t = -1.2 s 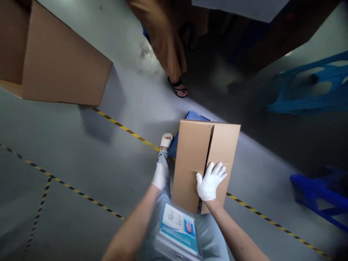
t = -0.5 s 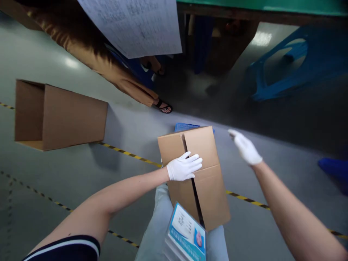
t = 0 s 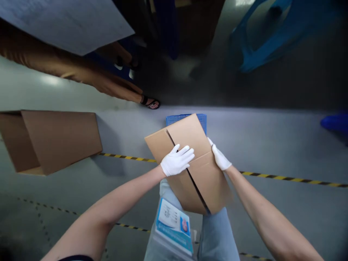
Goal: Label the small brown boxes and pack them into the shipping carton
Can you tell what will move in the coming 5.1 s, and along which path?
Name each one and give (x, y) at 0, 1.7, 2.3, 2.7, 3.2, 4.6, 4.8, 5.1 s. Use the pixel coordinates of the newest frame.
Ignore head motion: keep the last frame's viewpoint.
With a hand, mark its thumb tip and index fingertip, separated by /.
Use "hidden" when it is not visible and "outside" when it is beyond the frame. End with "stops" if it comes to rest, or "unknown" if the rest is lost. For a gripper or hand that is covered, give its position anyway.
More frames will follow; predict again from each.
brown shipping carton with closed flaps: (189, 165) (182, 159) (183, 160) (196, 163) (203, 171) stops
blue tape dispenser with yellow roll: hidden outside (240, 23) (208, 181) (194, 178) (187, 180) (185, 186) (202, 195)
left hand: (189, 165)/(193, 156) (202, 160)/(201, 142) (200, 155)/(201, 139) (198, 155)/(204, 141) (198, 157)/(204, 142) (197, 162)/(205, 145) (199, 160)/(205, 145) (202, 160)/(206, 145)
right hand: (211, 150)/(209, 142) (219, 170)/(219, 163) outside (211, 192)/(211, 187) (204, 191)/(201, 183) (194, 190)/(193, 183) (193, 192)/(191, 186) (215, 211)/(212, 196)

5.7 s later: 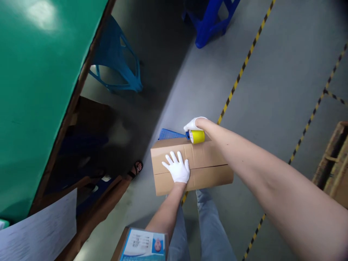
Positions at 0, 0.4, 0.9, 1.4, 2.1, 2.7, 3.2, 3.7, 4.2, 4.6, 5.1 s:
brown shipping carton with closed flaps: (191, 167) (191, 165) (190, 165) (194, 161) (197, 162) (191, 168) (185, 172) (185, 172) (179, 175) (177, 178) (173, 175)
blue tape dispenser with yellow roll: (195, 136) (191, 135) (194, 137) (196, 176) (200, 169) (204, 162) (179, 165) (179, 168) (181, 168) (182, 169) (178, 170)
left hand: (186, 161)/(178, 152) (186, 160)/(178, 152) (187, 160)/(178, 152) (187, 160)/(179, 152) (187, 160)/(179, 151) (187, 162)/(181, 154) (181, 186)/(183, 182) (152, 185)/(158, 182) (140, 181)/(141, 180) (142, 181)/(143, 180) (144, 174)/(145, 173)
right hand: (187, 132)/(192, 135) (185, 131)/(190, 132) (186, 133)/(193, 136) (197, 190)/(203, 174) (189, 191)/(191, 189) (203, 182)/(196, 160) (176, 184)/(170, 174) (175, 186)/(170, 178) (180, 186)/(170, 176) (180, 186)/(170, 176) (176, 184)/(165, 175)

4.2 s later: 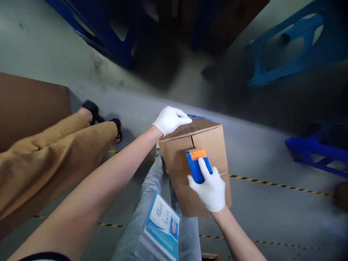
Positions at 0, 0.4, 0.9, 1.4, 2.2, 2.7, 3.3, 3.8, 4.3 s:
brown shipping carton with closed flaps: (197, 167) (195, 165) (193, 158) (195, 156) (197, 164) (197, 164) (200, 167) (213, 180) (215, 180)
blue tape dispenser with yellow roll: (199, 164) (198, 164) (196, 158) (196, 157) (195, 157) (210, 210) (209, 220) (207, 206) (208, 244)
left hand: (190, 121)/(188, 121) (190, 124)/(188, 123) (189, 121)/(187, 120) (190, 131)/(185, 133) (199, 126)/(189, 131) (212, 135)/(204, 114) (224, 207)/(227, 187) (200, 211)/(205, 205) (200, 235)/(194, 229)
right hand: (193, 175)/(201, 159) (192, 175)/(200, 158) (192, 168)/(198, 151) (192, 167)/(197, 151) (191, 165)/(196, 149) (206, 221)/(211, 206) (206, 229)/(209, 217) (204, 215)/(205, 203) (210, 242)/(208, 235)

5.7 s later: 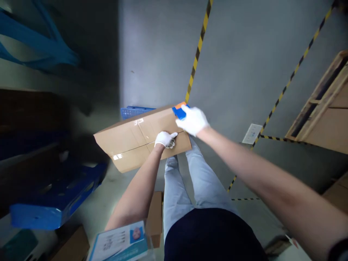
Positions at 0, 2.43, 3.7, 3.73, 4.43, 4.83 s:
brown shipping carton with closed flaps: (145, 139) hidden (171, 131) stops
blue tape dispenser with yellow roll: (181, 111) (95, 128) (129, 175) (127, 173) (25, 176) outside
right hand: (177, 119)/(184, 110) (80, 127)/(84, 131) (121, 185)/(128, 177) (121, 184)/(128, 177) unknown

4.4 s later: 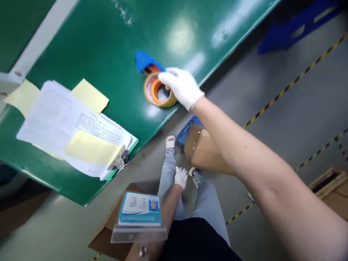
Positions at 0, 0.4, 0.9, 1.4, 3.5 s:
brown shipping carton with closed flaps: (209, 152) (209, 152) (225, 144) (227, 146) (228, 142)
blue tape dispenser with yellow roll: (173, 129) (156, 79) (156, 79) (156, 79) hidden
left hand: (180, 165)/(185, 165) (184, 161)/(188, 155) (186, 174)/(190, 166) (210, 158)/(201, 152) (196, 161)/(191, 157)

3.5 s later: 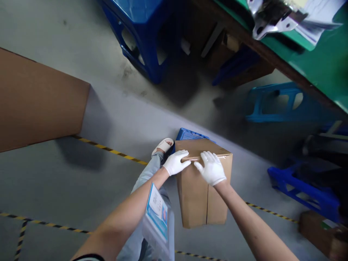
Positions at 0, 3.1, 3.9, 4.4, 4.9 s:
brown shipping carton with closed flaps: (204, 183) (216, 220) (218, 237) (210, 242) (207, 251)
left hand: (190, 161)/(189, 153) (230, 210)/(227, 195) (216, 222)/(213, 222) (194, 226)/(190, 225) (215, 231)/(210, 227)
right hand: (192, 160)/(199, 154) (197, 225)/(196, 213) (215, 224)/(211, 222) (187, 226)/(185, 220) unknown

